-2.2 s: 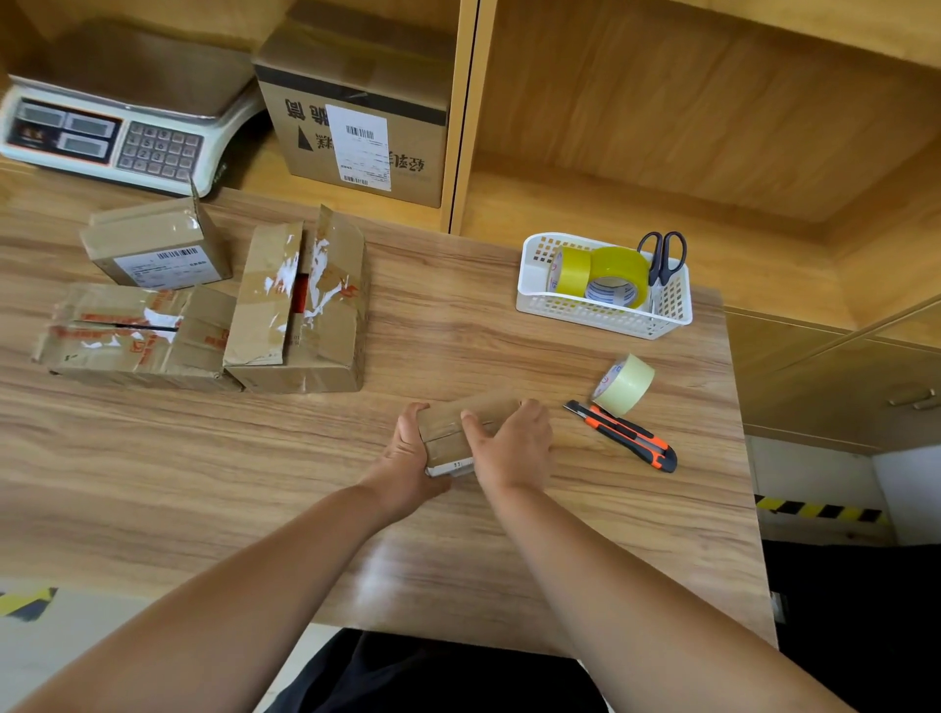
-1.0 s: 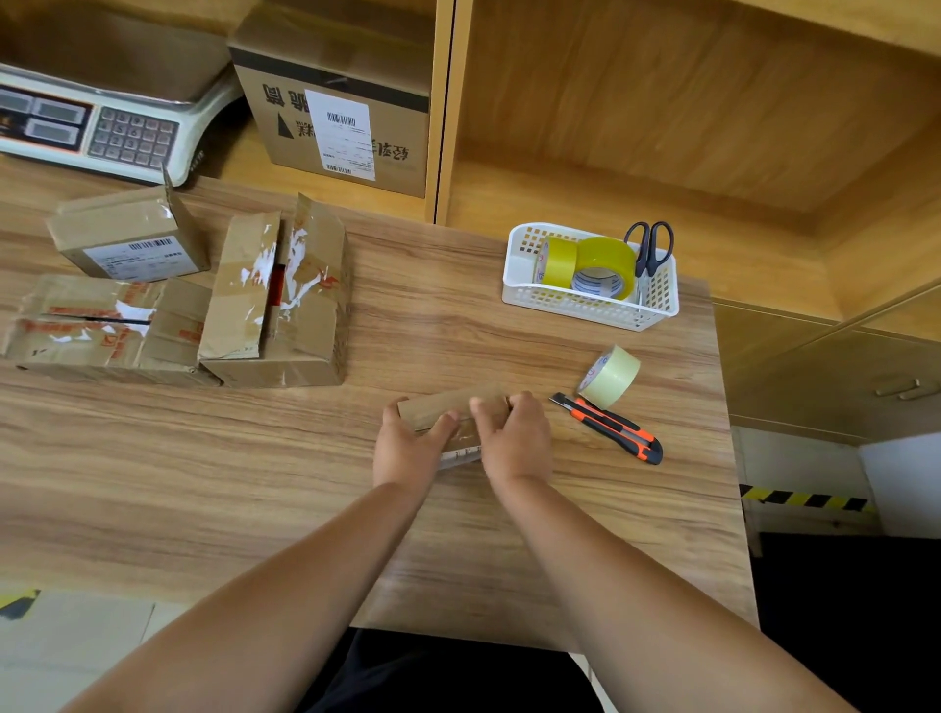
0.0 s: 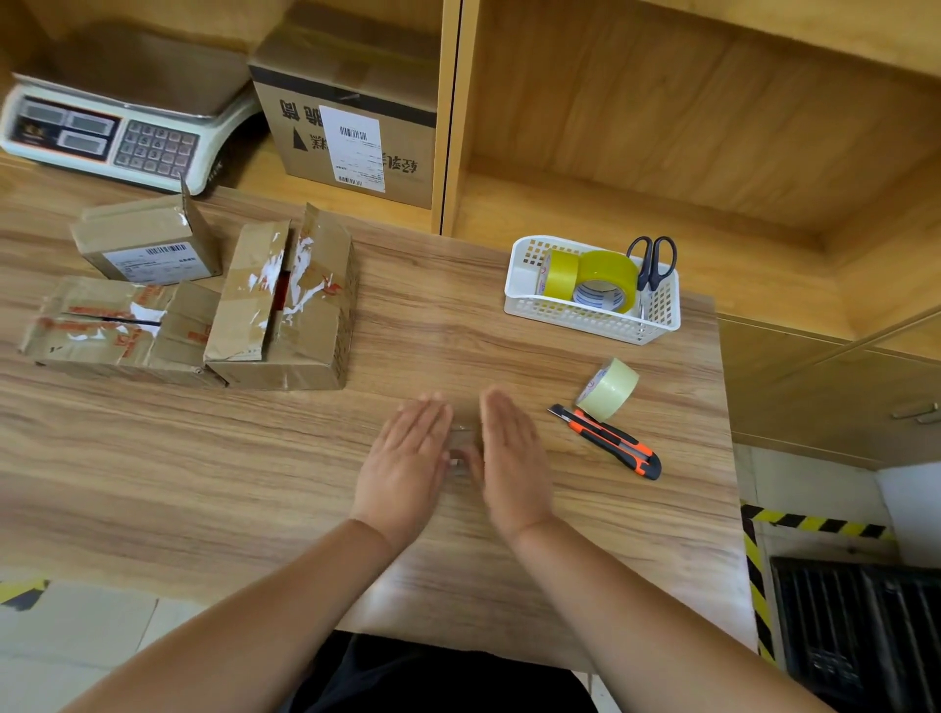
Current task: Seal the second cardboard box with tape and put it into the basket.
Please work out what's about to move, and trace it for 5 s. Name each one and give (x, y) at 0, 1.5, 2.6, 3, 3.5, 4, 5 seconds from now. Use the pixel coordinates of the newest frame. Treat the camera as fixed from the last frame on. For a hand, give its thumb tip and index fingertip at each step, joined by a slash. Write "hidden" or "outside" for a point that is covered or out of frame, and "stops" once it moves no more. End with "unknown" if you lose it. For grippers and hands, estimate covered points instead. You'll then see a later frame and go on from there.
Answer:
small cardboard box with white label: (462, 431) (455, 441) (452, 422) (457, 398) (448, 414) (451, 389) (404, 400)
left hand: (441, 445)/(441, 408) (410, 470)/(425, 443) (404, 417)/(393, 406) (424, 442)/(411, 387) (394, 398)/(396, 421) (432, 415)/(397, 408) (342, 409)/(349, 365)
right hand: (468, 436)/(486, 400) (500, 461)/(494, 435) (498, 426)/(491, 401) (482, 432)/(484, 407) (501, 408)/(501, 404) (461, 411)/(509, 400) (470, 401)/(458, 420)

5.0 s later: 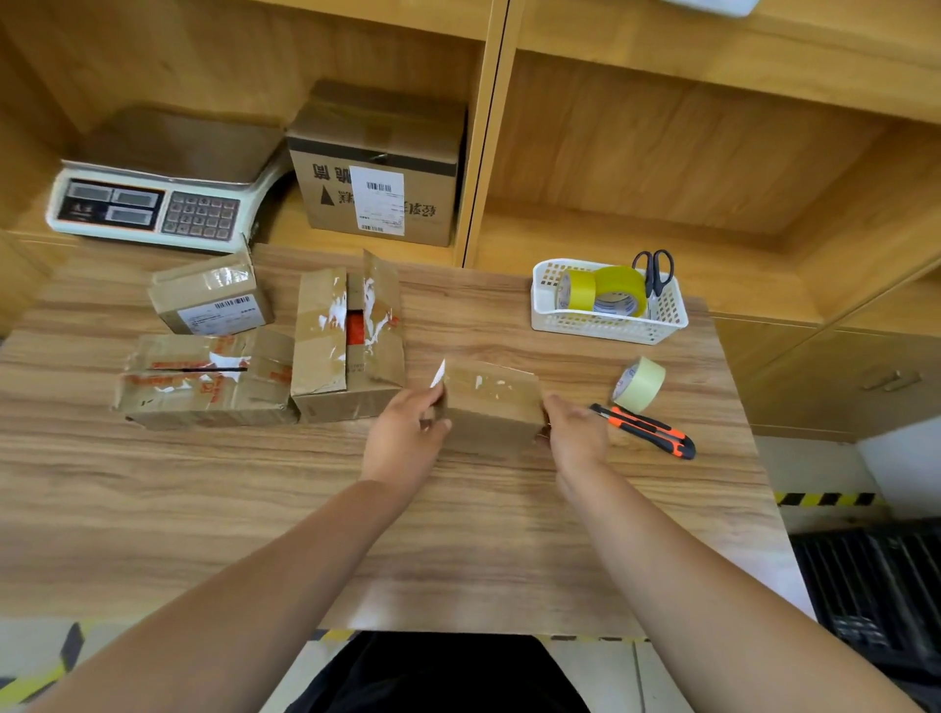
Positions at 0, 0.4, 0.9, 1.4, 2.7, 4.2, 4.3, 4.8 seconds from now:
small cardboard box with white label: (490, 404) (480, 412) (402, 507) (10, 692) outside outside outside (34, 408)
left hand: (443, 417)/(439, 380) (437, 435)/(434, 413) (368, 582)/(351, 566) outside outside outside outside (2, 423)/outside
right hand: (544, 400)/(537, 416) (532, 457)/(522, 414) (459, 514)/(447, 499) (71, 661)/(50, 664) outside outside outside (27, 396)/(48, 384)

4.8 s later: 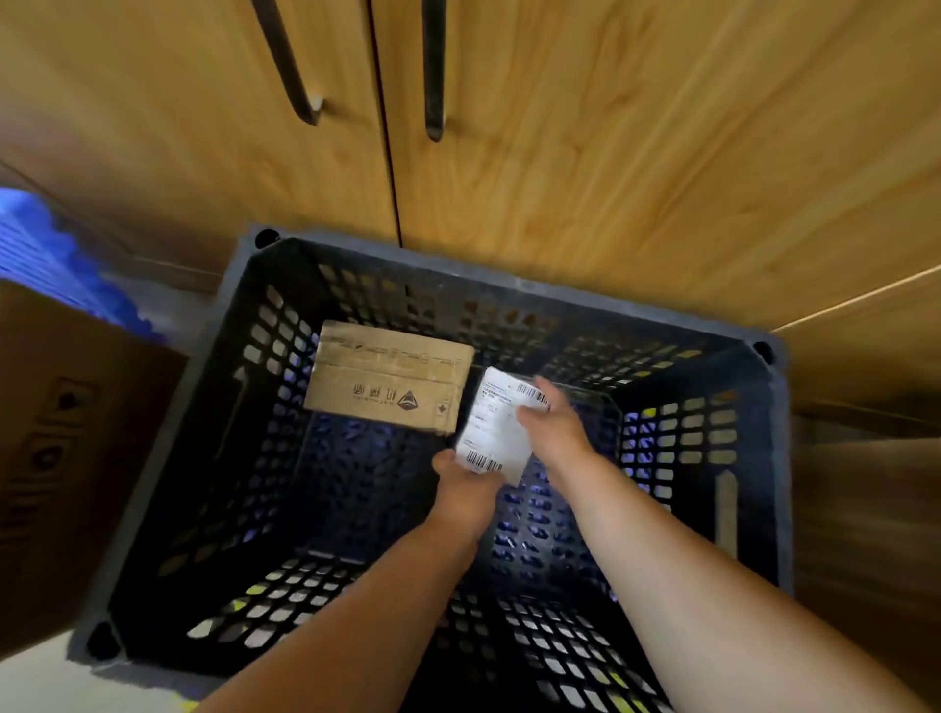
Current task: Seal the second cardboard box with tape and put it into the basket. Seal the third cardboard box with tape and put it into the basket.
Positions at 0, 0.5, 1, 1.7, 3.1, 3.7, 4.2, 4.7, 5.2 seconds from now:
small cardboard box with white label: (500, 426) (497, 403) (497, 403) (497, 403) (497, 403) (497, 403) (497, 403) (497, 403) hidden
left hand: (502, 480)/(468, 457) (477, 473)/(455, 460) (487, 505)/(503, 486) unknown
right hand: (518, 411)/(533, 378) (532, 444)/(544, 410) (696, 552)/(657, 529) unknown

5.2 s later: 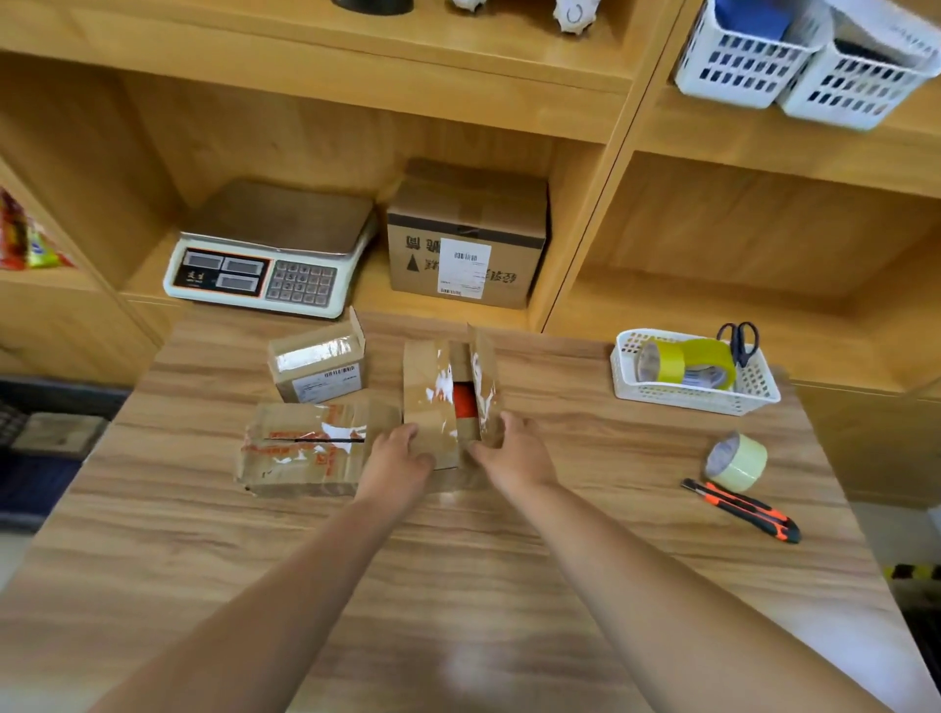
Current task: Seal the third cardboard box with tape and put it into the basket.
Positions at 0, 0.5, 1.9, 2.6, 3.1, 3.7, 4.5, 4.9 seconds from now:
patterned cardboard box with torn tape: (450, 407) (490, 434) (537, 473) (540, 467) (534, 473) (536, 473) (530, 476) (522, 472)
left hand: (427, 457)/(417, 426) (494, 480)/(487, 459) (535, 553)/(504, 469) (551, 513)/(532, 438) (510, 446)/(479, 446) (502, 460)/(477, 458) (678, 467)/(671, 426) (656, 455)/(650, 421)
right hand: (468, 442)/(495, 415) (540, 437)/(543, 418) (585, 481)/(576, 433) (568, 517)/(576, 444) (605, 444)/(612, 455) (606, 465)/(607, 466) (753, 506)/(742, 509) (717, 482)/(704, 488)

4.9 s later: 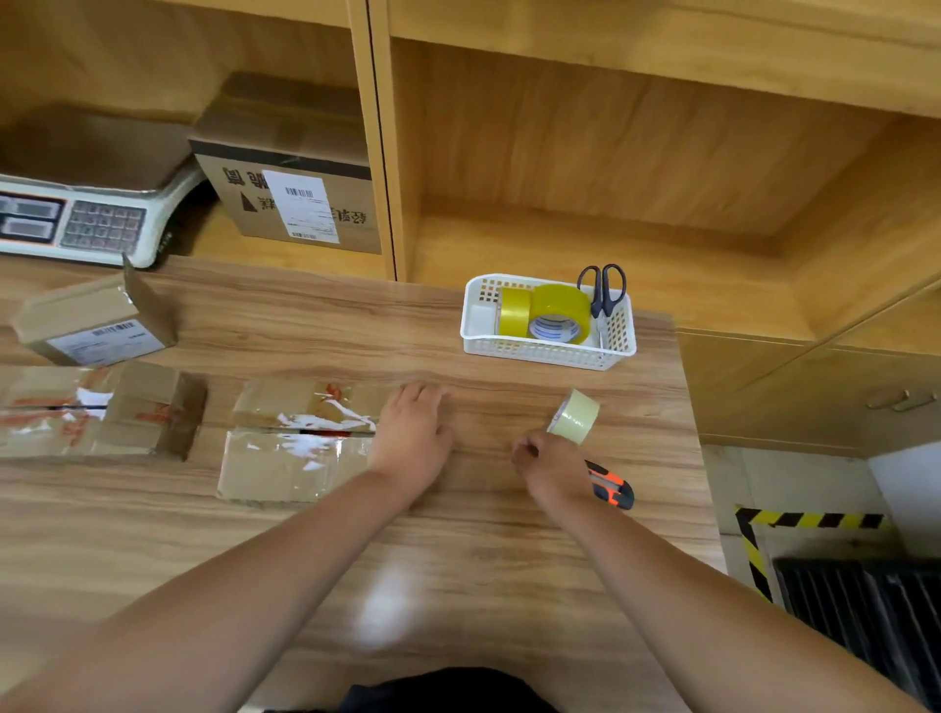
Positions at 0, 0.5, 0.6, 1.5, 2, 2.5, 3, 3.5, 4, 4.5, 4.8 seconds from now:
patterned cardboard box with torn tape: (312, 440) (329, 444) (324, 447) (309, 446) (297, 430) (321, 398) (306, 395) (305, 397) (322, 380) (293, 397) (322, 394)
left hand: (438, 421)/(444, 382) (278, 419)/(243, 386) (267, 427)/(227, 398) (270, 432)/(250, 443) (189, 402)/(222, 424) (258, 395)/(266, 357) (286, 411)/(282, 392) (266, 397)/(292, 406) (274, 447)/(272, 377) (250, 366)/(272, 382) (295, 419)/(293, 378)
right hand: (520, 449)/(507, 456) (393, 421)/(407, 444) (384, 421)/(403, 449) (315, 511)/(327, 424) (320, 446)/(336, 381) (363, 386)/(355, 401) (385, 402)/(363, 414) (369, 408)/(359, 401) (401, 372)/(388, 383) (309, 400)/(315, 392) (344, 386)/(329, 386)

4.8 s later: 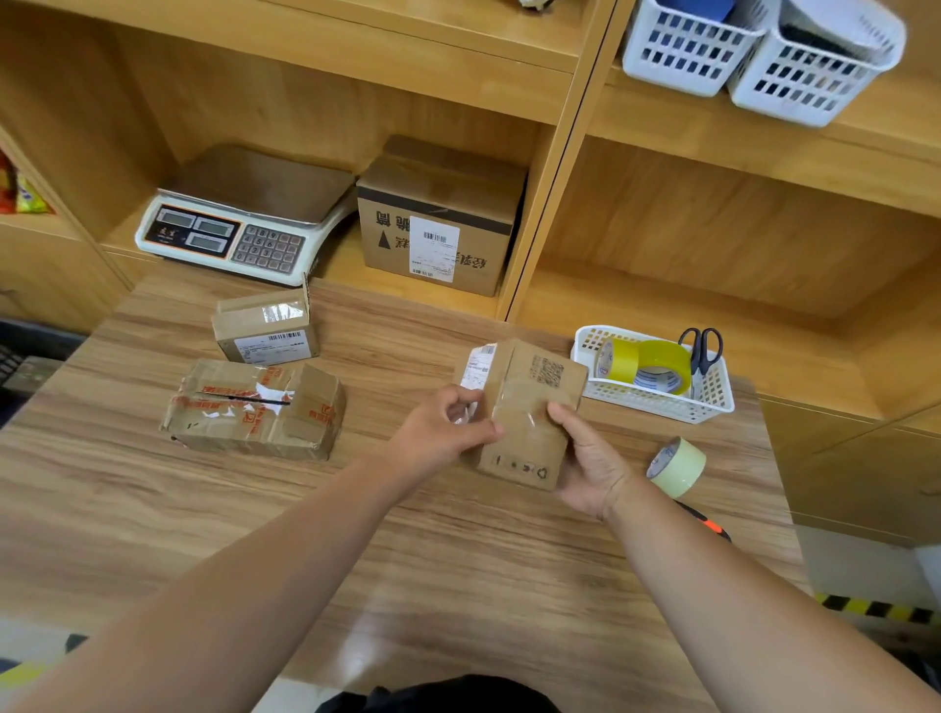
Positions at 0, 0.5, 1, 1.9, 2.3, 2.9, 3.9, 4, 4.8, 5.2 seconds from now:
patterned cardboard box with torn tape: (520, 412) (511, 416) (503, 420) (459, 450) (475, 446) stops
left hand: (505, 429)/(483, 396) (499, 455)/(478, 402) (483, 461)/(441, 395) (435, 453)/(381, 377) (454, 494)/(453, 418) (454, 482)/(459, 424) (631, 510)/(611, 464) (643, 510)/(637, 461) (665, 483)/(655, 478) (670, 491)/(673, 478)
right hand: (540, 407)/(513, 406) (535, 417)/(517, 407) (514, 457)/(525, 405) (472, 470)/(454, 409) (492, 485)/(454, 446) (496, 502)/(488, 439) (688, 543)/(677, 538) (707, 538)/(702, 539) (695, 523)/(682, 494) (715, 523)/(689, 515)

